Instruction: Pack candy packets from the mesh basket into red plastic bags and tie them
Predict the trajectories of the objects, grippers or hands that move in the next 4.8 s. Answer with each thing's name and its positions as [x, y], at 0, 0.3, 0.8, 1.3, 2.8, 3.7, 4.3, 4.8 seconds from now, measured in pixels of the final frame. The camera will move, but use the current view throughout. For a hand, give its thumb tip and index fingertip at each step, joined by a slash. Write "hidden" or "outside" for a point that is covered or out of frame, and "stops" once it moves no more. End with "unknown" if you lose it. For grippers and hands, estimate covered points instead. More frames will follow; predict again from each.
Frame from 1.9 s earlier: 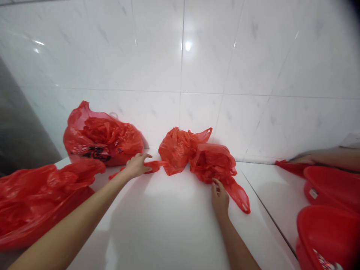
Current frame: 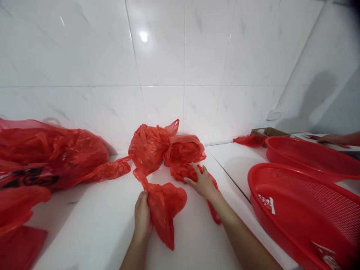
red plastic bag: [166, 208] [166, 208] [170, 205] [175, 199] [188, 198] [187, 225] [182, 209] [182, 232]
red mesh basket: [309, 214] [309, 214] [309, 214] [309, 214] [309, 214] [336, 233] [259, 194] [261, 196]
handful of dark red candy packets: hidden hidden hidden hidden hidden hidden [228, 185] [227, 194]
left hand: [148, 189]/[150, 194] [148, 191]/[151, 192] [154, 191]/[157, 187] [157, 192]/[155, 191] [172, 201]/[163, 183] [154, 195]/[153, 199] [159, 198]/[165, 191] [164, 201]/[168, 195]
right hand: [186, 178]/[194, 164] [182, 177]/[182, 175] unknown

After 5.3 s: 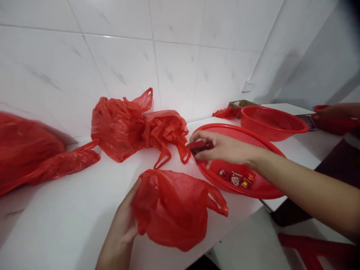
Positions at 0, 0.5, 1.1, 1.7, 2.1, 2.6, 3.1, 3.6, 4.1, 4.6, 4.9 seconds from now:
red plastic bag: [173, 209] [164, 200] [166, 200] [165, 199] [163, 199] [163, 198] [164, 197] [158, 202] [158, 202] [160, 199] [157, 200]
red mesh basket: [239, 160] [239, 160] [239, 160] [239, 160] [239, 160] [239, 160] [239, 160] [239, 160] [239, 160] [243, 165] [242, 168]
handful of dark red candy packets: [198, 146] [170, 198] [173, 197] [172, 198] [165, 199] [166, 196] [166, 198] [162, 201] [159, 201] [162, 194] [163, 193]
small red candy packet: [224, 175] [224, 175] [221, 151] [177, 167] hidden hidden hidden hidden hidden hidden hidden
handful of red and yellow candy packets: [242, 180] [242, 180] [242, 180] [242, 180] [242, 180] [245, 177] [237, 166] [168, 179] [165, 176] hidden hidden
left hand: [145, 184]/[150, 180] [142, 183]/[153, 177] [143, 184]/[150, 174] [141, 183]/[150, 174] [142, 183]/[146, 171] [142, 183]/[148, 172] [143, 183]/[149, 172] [139, 182]/[144, 170] [138, 181]/[144, 172] [140, 182]/[145, 171] [142, 183]/[144, 169]
right hand: [197, 161]/[189, 151] [202, 156]/[199, 150] [224, 159]/[219, 158] [179, 168]/[179, 164] [218, 169]/[216, 155] [233, 168]/[230, 168] [239, 166]/[238, 170] [171, 183]/[168, 180] [160, 184]/[153, 179] [225, 198]/[211, 181] [231, 219]/[211, 202]

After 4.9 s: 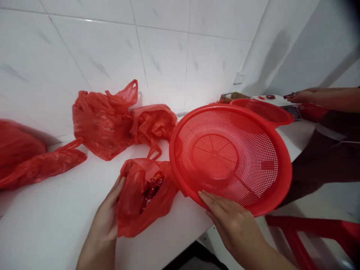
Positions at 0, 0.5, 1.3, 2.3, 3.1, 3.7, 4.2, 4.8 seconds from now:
red plastic bag: [145, 196] [152, 191] [133, 196] [136, 171] [110, 163] [108, 164] [96, 174] [75, 165]
red mesh basket: [229, 160] [226, 142] [230, 132] stops
left hand: [129, 180]/[132, 166] [129, 177]/[133, 165] [58, 213]/[68, 215] [53, 137]/[67, 129] [59, 124]/[69, 136] [24, 151]/[43, 147] outside unknown
right hand: [217, 209]/[199, 194] [215, 166]/[207, 157] [178, 128]/[176, 122] [155, 109]/[152, 117] [147, 149]/[142, 142] [157, 138]/[161, 144] [156, 117]/[167, 125] [88, 54]/[81, 69]

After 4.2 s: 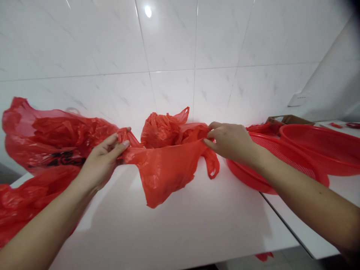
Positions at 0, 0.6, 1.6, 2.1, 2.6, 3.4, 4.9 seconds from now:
red plastic bag: [168, 171] [174, 165] [167, 182] [166, 202] [171, 187] [174, 180] [175, 177]
left hand: [132, 142]/[132, 135] [133, 129]/[144, 124] [169, 172]/[173, 173] [165, 170]/[172, 168] [149, 180]/[149, 188] [163, 177]/[159, 173] [162, 162]/[161, 156]
right hand: [206, 140]/[212, 147] [193, 118]/[184, 120] [173, 152]/[166, 150] [172, 168]/[172, 175] [194, 165]/[194, 172] [186, 168]/[188, 167] [195, 166]/[196, 170]

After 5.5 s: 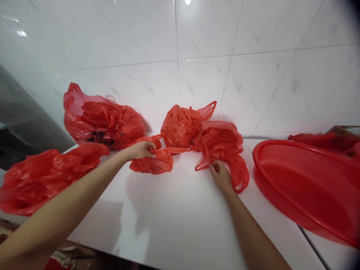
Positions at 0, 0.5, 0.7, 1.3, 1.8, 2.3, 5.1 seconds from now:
red plastic bag: [152, 162] [146, 155] [143, 151] stops
red plastic bag: [229, 164] [230, 162] [230, 163] [235, 165] [225, 163] [196, 169] [175, 219]
red mesh basket: [309, 189] [309, 189] [309, 189] [309, 189] [309, 189] [309, 189] [293, 188]
right hand: [211, 166]/[212, 167] [210, 166]/[209, 165] [208, 167]/[207, 166] [211, 166]/[208, 162] [227, 161]/[225, 152] [229, 166]/[227, 151] [277, 213]/[268, 199]

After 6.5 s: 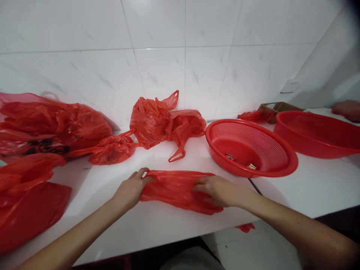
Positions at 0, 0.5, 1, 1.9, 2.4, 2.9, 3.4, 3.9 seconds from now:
red plastic bag: [180, 191] [201, 205] [188, 188] [187, 192] [188, 191] [187, 191] [185, 193] [182, 195]
red and white candy packets: [231, 157] [234, 151] [237, 145] [182, 194] [182, 193] [182, 193] [182, 196] [180, 196]
red and white candy packets: hidden hidden hidden hidden [228, 150] [219, 147] [172, 187] [169, 184]
small gold candy packet: [252, 167] [252, 167] [252, 167] [252, 167] hidden hidden hidden [220, 167]
left hand: [137, 184]/[153, 178] [156, 189]/[164, 178] [154, 186]/[157, 173] [156, 195]/[161, 176] [157, 193]/[162, 176] [156, 193]/[160, 175] [155, 191]/[157, 171] [156, 191]/[157, 171]

